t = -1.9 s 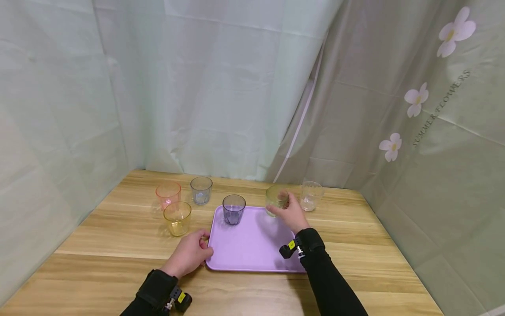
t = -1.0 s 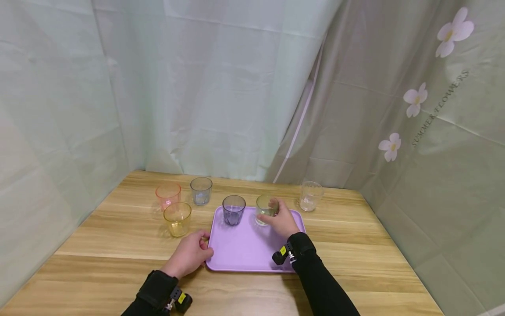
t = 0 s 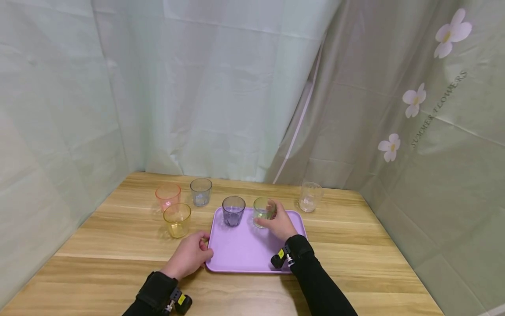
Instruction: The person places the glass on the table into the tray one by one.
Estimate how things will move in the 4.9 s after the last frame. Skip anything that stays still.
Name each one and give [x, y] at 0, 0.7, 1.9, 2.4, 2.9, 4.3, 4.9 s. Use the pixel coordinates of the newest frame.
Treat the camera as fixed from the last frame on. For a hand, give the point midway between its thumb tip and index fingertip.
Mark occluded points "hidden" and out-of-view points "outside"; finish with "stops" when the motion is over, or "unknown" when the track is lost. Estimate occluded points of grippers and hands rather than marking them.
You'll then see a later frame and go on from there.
right hand: [254, 211] [258, 207] [273, 195] [285, 193] [299, 196] [313, 198] [309, 197]

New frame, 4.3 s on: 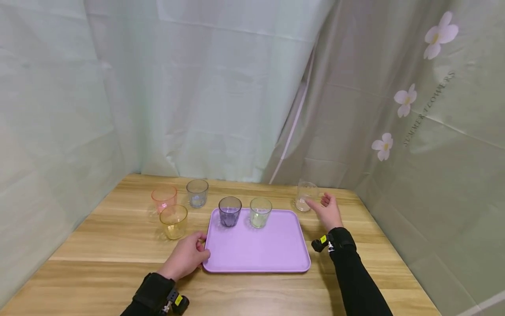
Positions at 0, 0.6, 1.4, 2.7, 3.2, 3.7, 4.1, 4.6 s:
clear colorless glass: [305, 197] [305, 197] [305, 196] [309, 195] [315, 192] stops
right hand: [309, 197] [305, 197] [300, 195] [303, 193] [308, 191] [310, 189] [309, 188] [304, 188]

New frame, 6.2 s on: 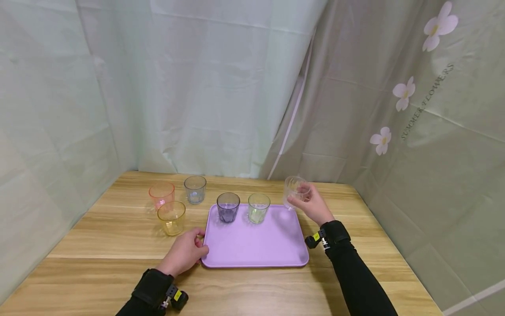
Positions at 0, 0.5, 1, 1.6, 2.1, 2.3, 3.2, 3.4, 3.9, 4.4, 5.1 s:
clear colorless glass: [294, 192] [290, 199] [287, 207] stops
left hand: [197, 243] [197, 243] [197, 243] [197, 243] [197, 243] [198, 243] [187, 216] [178, 206] [157, 199] [157, 208] [161, 215]
right hand: [286, 191] [283, 200] [279, 206] [278, 208] [279, 208] [280, 208] [297, 217] [299, 220] [300, 230] [300, 240] [296, 246]

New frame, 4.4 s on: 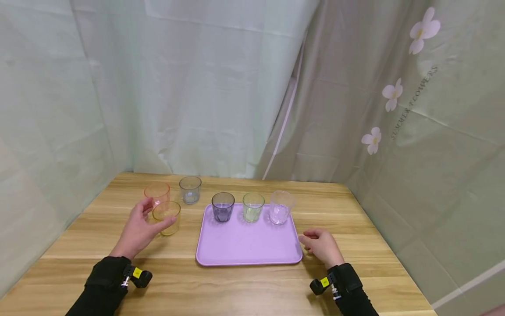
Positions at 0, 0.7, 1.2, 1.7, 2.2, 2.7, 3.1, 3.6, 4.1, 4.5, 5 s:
yellow glass: [166, 218] [168, 218] [168, 218] [168, 218] [173, 214] [178, 214] [184, 212] [194, 212] [209, 212] [217, 214] [221, 217]
left hand: [152, 208] [157, 214] [160, 216] [161, 215] [167, 212] [171, 213] [178, 211] [187, 209] [200, 212] [208, 213] [214, 217]

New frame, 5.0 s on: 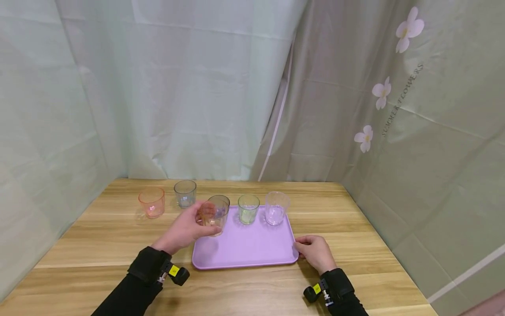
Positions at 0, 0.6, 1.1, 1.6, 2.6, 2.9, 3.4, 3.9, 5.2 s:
yellow glass: [214, 218] [225, 224] [237, 227] [250, 228] [270, 232] [273, 232] [279, 236] stops
left hand: [209, 219] [220, 223] [230, 227] [243, 230] [265, 232] [267, 232] [273, 237] [277, 237] [271, 233]

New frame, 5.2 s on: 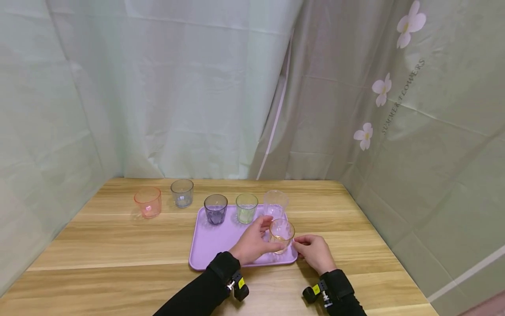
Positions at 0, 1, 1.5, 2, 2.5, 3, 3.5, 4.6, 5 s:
left hand: [270, 233] [254, 226] [241, 224] [227, 223] [217, 221] [202, 217] [179, 206] [130, 183] [123, 179]

